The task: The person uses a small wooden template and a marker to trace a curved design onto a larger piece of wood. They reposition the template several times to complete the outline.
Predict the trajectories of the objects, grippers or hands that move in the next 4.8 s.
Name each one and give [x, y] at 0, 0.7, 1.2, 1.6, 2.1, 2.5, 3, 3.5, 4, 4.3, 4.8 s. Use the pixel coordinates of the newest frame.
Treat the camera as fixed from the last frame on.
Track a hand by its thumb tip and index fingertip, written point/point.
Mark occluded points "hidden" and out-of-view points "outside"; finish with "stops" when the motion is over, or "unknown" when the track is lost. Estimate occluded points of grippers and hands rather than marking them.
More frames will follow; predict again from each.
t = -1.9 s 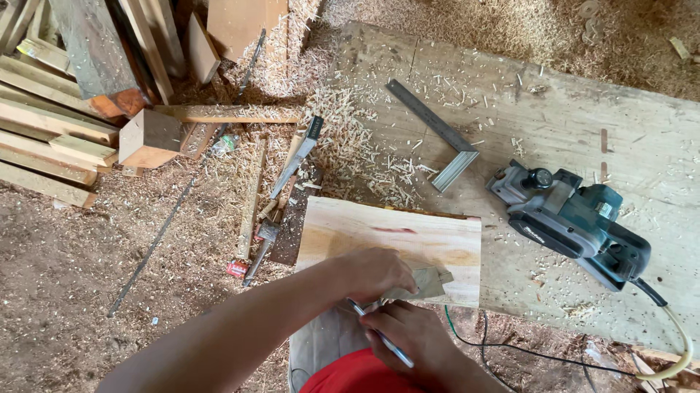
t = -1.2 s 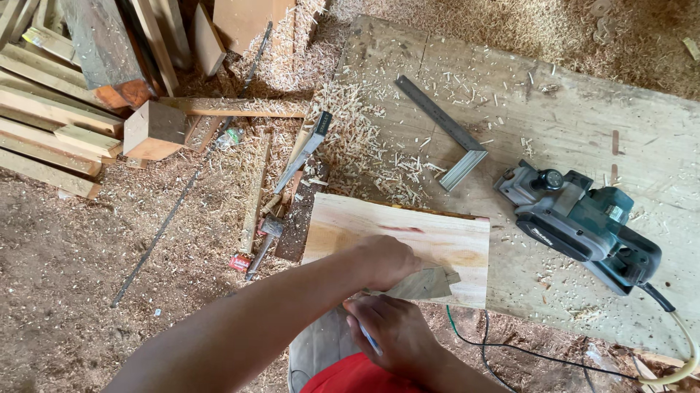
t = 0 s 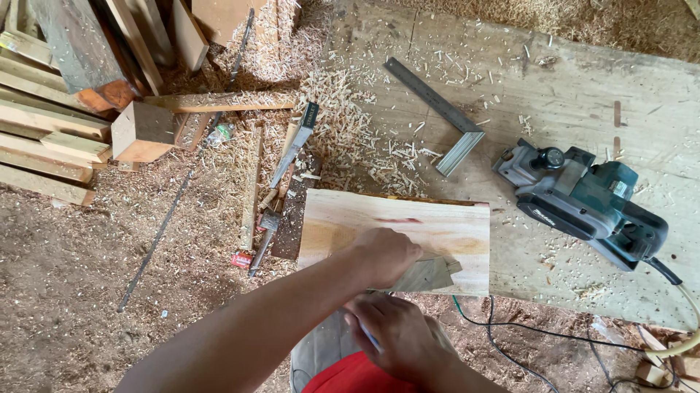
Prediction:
curved dark wooden template: [418, 277] [417, 277] [415, 276] [409, 276] [400, 275] [394, 272] [388, 272] [387, 273] stops
white and blue marker pen: [369, 334] [426, 332] [462, 327] [502, 313] [495, 303] [496, 301] [494, 299] [494, 298] [488, 254] [476, 251] [479, 251]
left hand: [396, 264]/[401, 262] [389, 270]/[400, 266] [394, 271]/[398, 264] [386, 278]/[395, 280] [393, 309]/[400, 282] [391, 307]/[398, 284] [394, 315]/[407, 280] [394, 314]/[408, 280] [402, 311]/[406, 281] [395, 313]/[406, 281] [394, 313]/[406, 281]
right hand: [354, 323]/[352, 309] [416, 328]/[414, 314] [453, 324]/[449, 315] [491, 307]/[486, 299] [483, 300]/[481, 291] [484, 296]/[481, 292] [481, 296]/[480, 289] [485, 292]/[482, 288] [476, 255]/[475, 258] [462, 252]/[463, 255] [467, 250]/[467, 254]

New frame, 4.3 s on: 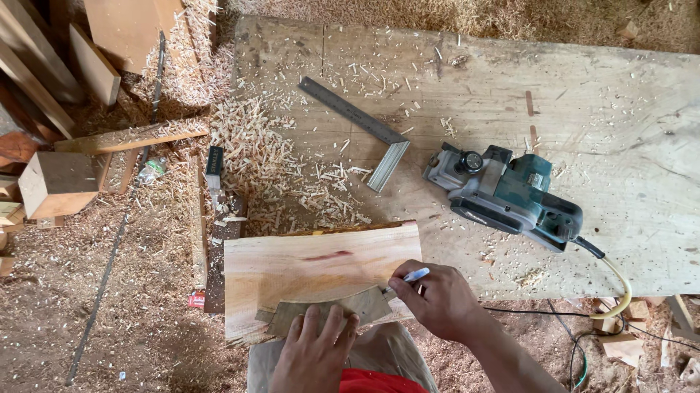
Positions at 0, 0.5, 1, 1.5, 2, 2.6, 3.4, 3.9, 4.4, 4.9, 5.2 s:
curved dark wooden template: [327, 309] [326, 310] [327, 311] [297, 313] [304, 314] [313, 314] [320, 311] [325, 308] [335, 307] [309, 321] [305, 323]
white and blue marker pen: [409, 278] [413, 277] [420, 280] [309, 281] [231, 343] [222, 325] [211, 315] [248, 291] [256, 280] [275, 294] [252, 296]
left hand: [343, 350]/[351, 314] [342, 351]/[351, 314] [345, 350]/[349, 316] [354, 343]/[347, 313] [368, 328]/[362, 300] [372, 345]/[366, 314] [368, 345]/[359, 322] [367, 347]/[359, 330] [371, 342]/[361, 326] [367, 345]/[358, 321] [369, 337]/[353, 321]
right hand: [395, 283]/[398, 283] [400, 279]/[402, 282] [408, 278]/[409, 280] [292, 292]/[298, 287] [224, 354]/[235, 341] [209, 343]/[228, 331] [203, 330]/[215, 317] [237, 305]/[253, 302] [244, 294]/[257, 290] [261, 307]/[269, 304] [243, 313]/[252, 306]

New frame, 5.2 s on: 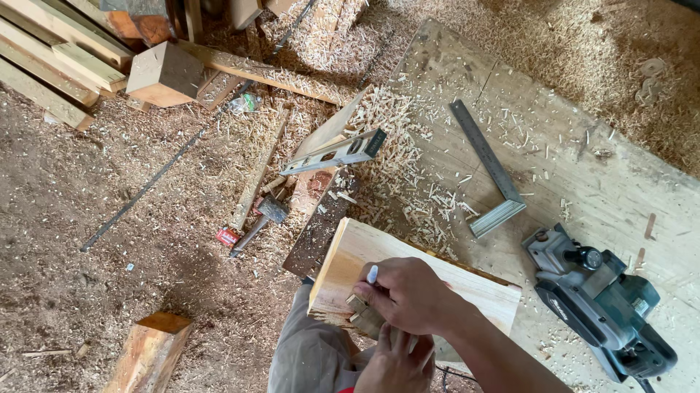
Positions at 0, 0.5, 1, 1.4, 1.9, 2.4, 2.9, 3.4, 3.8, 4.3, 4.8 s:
curved dark wooden template: [370, 319] [390, 325] [405, 328] [380, 321] [392, 326] [400, 326] [392, 325] [386, 329] [391, 330] [399, 324] [412, 325]
white and blue marker pen: [370, 279] [392, 277] [427, 273] [423, 299] [452, 316] [502, 334] [515, 331] [516, 347] [532, 345] [531, 333] [483, 334]
left hand: [431, 364]/[418, 341] [424, 365]/[418, 343] [424, 361]/[414, 342] [422, 370]/[420, 347] [420, 368]/[423, 342] [413, 379]/[418, 345] [410, 370]/[418, 344] [402, 369]/[417, 343] [407, 367]/[423, 341] [398, 347]/[405, 333] [369, 316]/[373, 291]
right hand: [358, 292]/[364, 289] [379, 280]/[383, 281] [410, 278]/[411, 281] [408, 300]/[408, 296] [435, 315]/[433, 311] [485, 331]/[477, 325] [499, 329]/[490, 324] [506, 341]/[497, 338] [517, 339]/[509, 337] [518, 332]/[508, 337] [474, 345]/[484, 321]

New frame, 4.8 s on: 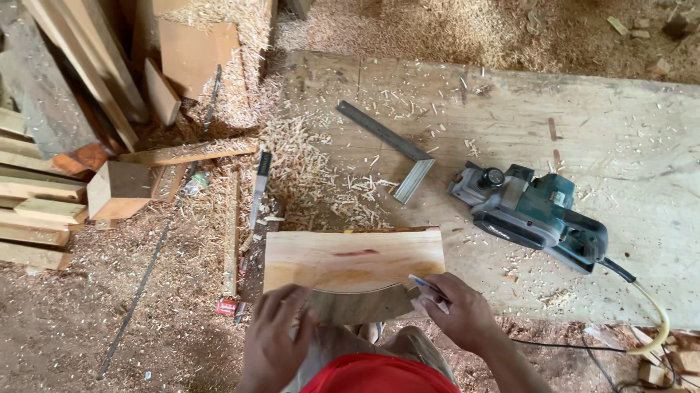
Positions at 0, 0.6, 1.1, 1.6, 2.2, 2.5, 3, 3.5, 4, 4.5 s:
curved dark wooden template: [357, 307] [354, 305] [356, 303] [355, 303] [353, 302] [353, 302] [354, 281] [349, 262] stops
white and blue marker pen: [429, 291] [436, 281] [435, 285] [422, 290] [421, 286] [421, 285] [426, 267] [418, 248] stops
left hand: [309, 312]/[304, 290] [283, 313]/[280, 283] [283, 313]/[280, 283] [284, 312]/[283, 284] [284, 308]/[284, 286] [285, 307]/[284, 286] [284, 283]/[284, 267] [284, 265]/[282, 249] stops
right hand: [424, 304]/[427, 280] [426, 298]/[428, 280] [428, 298]/[429, 280] [418, 302]/[418, 281] [417, 300]/[420, 278] [417, 299]/[422, 278] [419, 276]/[422, 259] [412, 255]/[415, 239] [412, 259]/[416, 243] [412, 261]/[416, 244]

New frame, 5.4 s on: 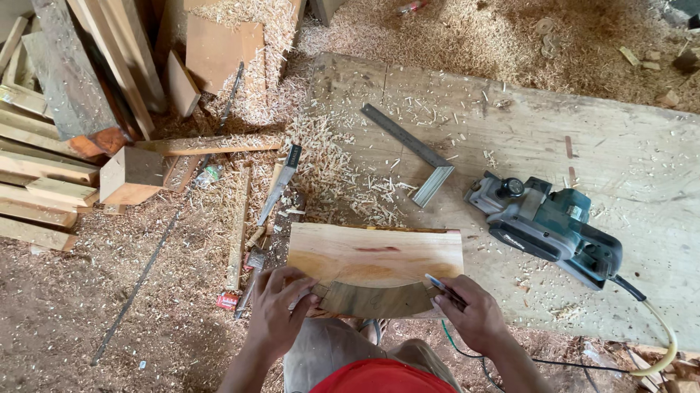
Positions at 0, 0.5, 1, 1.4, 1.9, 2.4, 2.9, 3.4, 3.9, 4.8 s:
curved dark wooden template: [376, 301] [377, 301] [375, 302] [375, 303] [370, 304] [373, 305] [376, 308] [378, 317] [380, 317] [370, 309]
white and blue marker pen: [445, 290] [444, 290] [444, 291] [443, 291] [454, 291] [451, 298] [453, 304] [461, 316] [465, 316] [452, 305]
right hand: [439, 301]/[442, 284] [437, 300]/[440, 285] [436, 299]/[440, 286] [437, 300]/[440, 285] [442, 301]/[443, 291] [442, 305]/[442, 288] [443, 309]/[443, 291] [447, 317]/[448, 301] [451, 320]/[452, 305] [444, 308]/[442, 292]

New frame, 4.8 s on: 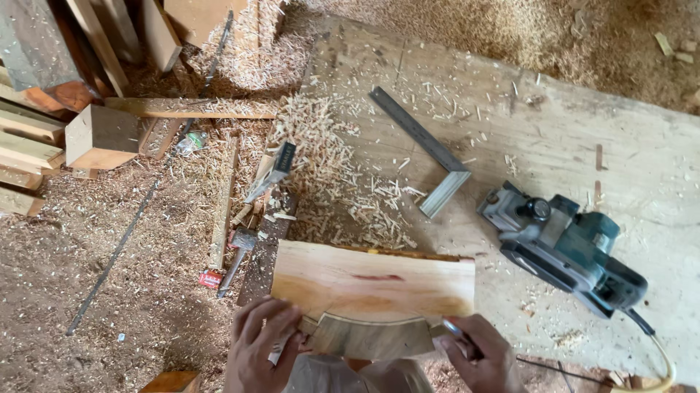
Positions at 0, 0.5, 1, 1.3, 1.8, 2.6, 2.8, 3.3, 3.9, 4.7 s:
curved dark wooden template: [370, 338] [359, 330] [352, 330] [353, 329] [353, 331] [394, 339] [375, 340] [377, 305] [375, 284] [375, 284]
white and blue marker pen: [459, 336] [465, 305] [458, 306] [450, 305] [476, 314] [488, 322] [457, 326] [453, 294] [450, 278] [452, 276]
left hand: [298, 334]/[296, 307] [395, 388]/[406, 351] [393, 377]/[400, 347] [392, 374]/[398, 346] [393, 375]/[401, 347] [376, 364]/[384, 340] [305, 334]/[313, 307] [296, 300]/[302, 285] [302, 278]/[305, 263] [301, 276]/[306, 260]
right hand: [450, 339]/[450, 321] [458, 308]/[454, 305] [446, 306]/[445, 302] [443, 309]/[442, 309] [465, 315]/[467, 313] [480, 336]/[474, 335] [450, 333]/[452, 314] [446, 304]/[444, 284] [439, 287]/[443, 265] [439, 286]/[440, 267]

